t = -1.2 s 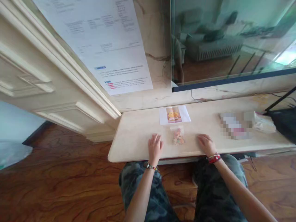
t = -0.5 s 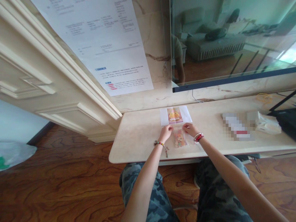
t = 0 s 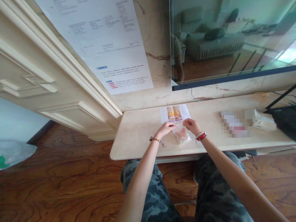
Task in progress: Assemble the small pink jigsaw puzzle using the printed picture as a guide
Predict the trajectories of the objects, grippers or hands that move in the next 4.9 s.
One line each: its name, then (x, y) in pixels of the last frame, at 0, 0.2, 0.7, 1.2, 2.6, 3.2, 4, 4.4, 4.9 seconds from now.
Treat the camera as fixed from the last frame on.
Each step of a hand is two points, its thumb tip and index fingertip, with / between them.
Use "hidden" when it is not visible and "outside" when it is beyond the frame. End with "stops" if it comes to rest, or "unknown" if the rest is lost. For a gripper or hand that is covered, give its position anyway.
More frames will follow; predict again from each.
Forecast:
small clear plastic bag: (181, 134) (181, 136) (181, 135) (179, 138) (180, 139) (180, 136) (181, 135) (177, 136) (172, 131)
pile of small pink jigsaw pieces: (182, 136) (181, 138) (182, 137) hidden hidden hidden hidden (172, 136) (176, 133)
left hand: (177, 128)/(177, 130) (176, 129)/(176, 130) (177, 131)/(176, 132) (184, 134)/(180, 136) (179, 136)/(178, 140) (177, 132)/(176, 137) (186, 149)/(177, 126) (175, 143)/(175, 133) (167, 136)/(168, 129)
right hand: (183, 124)/(184, 124) (184, 127)/(184, 127) (184, 126)/(187, 129) (180, 131)/(182, 136) (180, 133)/(183, 138) (184, 130)/(186, 135) (186, 131)/(186, 133) (186, 135)/(188, 137) (188, 131)/(189, 135)

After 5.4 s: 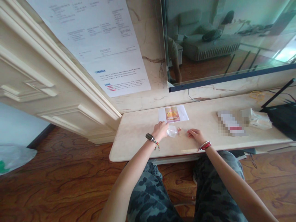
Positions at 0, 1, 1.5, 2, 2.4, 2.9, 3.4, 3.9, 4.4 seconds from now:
small clear plastic bag: (172, 131) (170, 130) (169, 129) (167, 128) (153, 124) (136, 125) stops
left hand: (166, 134)/(169, 128) (165, 132)/(168, 126) (162, 129)/(167, 126) (159, 128)/(165, 125) (152, 131)/(148, 124) (140, 128)/(130, 125) (142, 125)/(133, 123) (162, 138)/(162, 133) (170, 134)/(173, 131)
right hand: (188, 130)/(188, 134) (190, 130)/(188, 133) (190, 130)/(188, 134) (190, 130)/(188, 134) (183, 129)/(182, 126) (181, 129)/(182, 128) (182, 129)/(183, 129) (185, 133)/(185, 133) (180, 130)/(178, 128)

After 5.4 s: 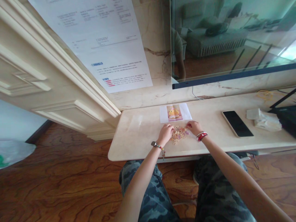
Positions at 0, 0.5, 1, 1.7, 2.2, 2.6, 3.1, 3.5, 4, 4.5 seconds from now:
left hand: (173, 130)/(175, 131) (164, 129)/(165, 130) (163, 129)/(166, 129) (166, 131)/(167, 131) (162, 130)/(164, 130) (161, 133)/(165, 130) (166, 133)/(168, 131) (167, 127)/(168, 128) (164, 132)/(166, 132) (169, 132)/(169, 131)
right hand: (187, 126)/(187, 127) (177, 126)/(178, 128) (179, 127)/(179, 127) (188, 129)/(185, 128) (180, 129)/(181, 128) (185, 123)/(186, 124) (177, 130)/(177, 129) (177, 129)/(178, 129) (184, 124)/(185, 125) unknown

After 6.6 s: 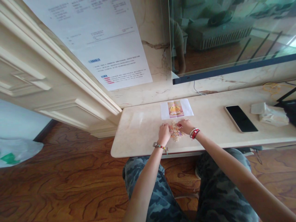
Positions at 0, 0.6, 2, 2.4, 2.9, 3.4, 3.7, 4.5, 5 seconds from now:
left hand: (172, 131)/(170, 129) (173, 131)/(172, 128) (178, 144)/(178, 140) (176, 140)/(178, 139) (174, 135)/(176, 134) (167, 131)/(169, 134) (168, 132)/(168, 136) (169, 132)/(166, 131) (175, 134)/(176, 132)
right hand: (180, 129)/(178, 128) (181, 129)/(180, 127) (184, 134)/(181, 133) (183, 127)/(182, 129) (184, 124)/(183, 126) (186, 124)/(183, 122) (185, 130)/(182, 127) (187, 125)/(188, 128) (189, 127)/(189, 128)

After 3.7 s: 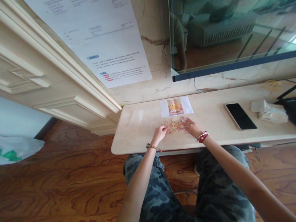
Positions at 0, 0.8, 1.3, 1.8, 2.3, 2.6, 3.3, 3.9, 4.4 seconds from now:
left hand: (167, 129)/(168, 133) (168, 129)/(166, 129) (175, 132)/(175, 130) (171, 129)/(172, 128) (168, 130)/(169, 128) (171, 131)/(172, 130) (167, 127)/(167, 128) (168, 129)/(169, 130) (173, 131)/(175, 129)
right hand: (185, 127)/(182, 125) (187, 123)/(187, 126) (188, 125)/(188, 126) (185, 130)/(183, 128) (189, 133)/(188, 132) (192, 132)/(191, 134) (190, 125)/(192, 127) (190, 135)/(187, 132) (191, 138)/(187, 136)

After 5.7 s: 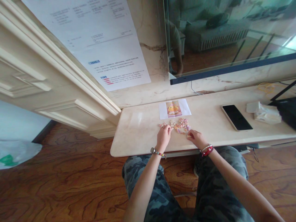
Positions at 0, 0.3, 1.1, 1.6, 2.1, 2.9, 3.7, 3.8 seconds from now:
pile of small pink jigsaw pieces: (178, 125) (177, 125) (177, 126) (177, 127) (175, 126) (172, 129) (179, 127) (179, 127)
left hand: (171, 130)/(171, 131) (170, 133)/(172, 131) (173, 139)/(174, 135) (171, 143)/(171, 134) (170, 142)/(173, 136) (165, 130)/(167, 128) (171, 124)/(173, 125) (171, 123)/(173, 125)
right hand: (188, 137)/(188, 137) (189, 130)/(186, 130) (189, 139)/(186, 132) (190, 139)/(187, 136) (184, 134)/(182, 132) (174, 124)/(174, 126) (187, 128)/(186, 128) (190, 126)/(188, 126)

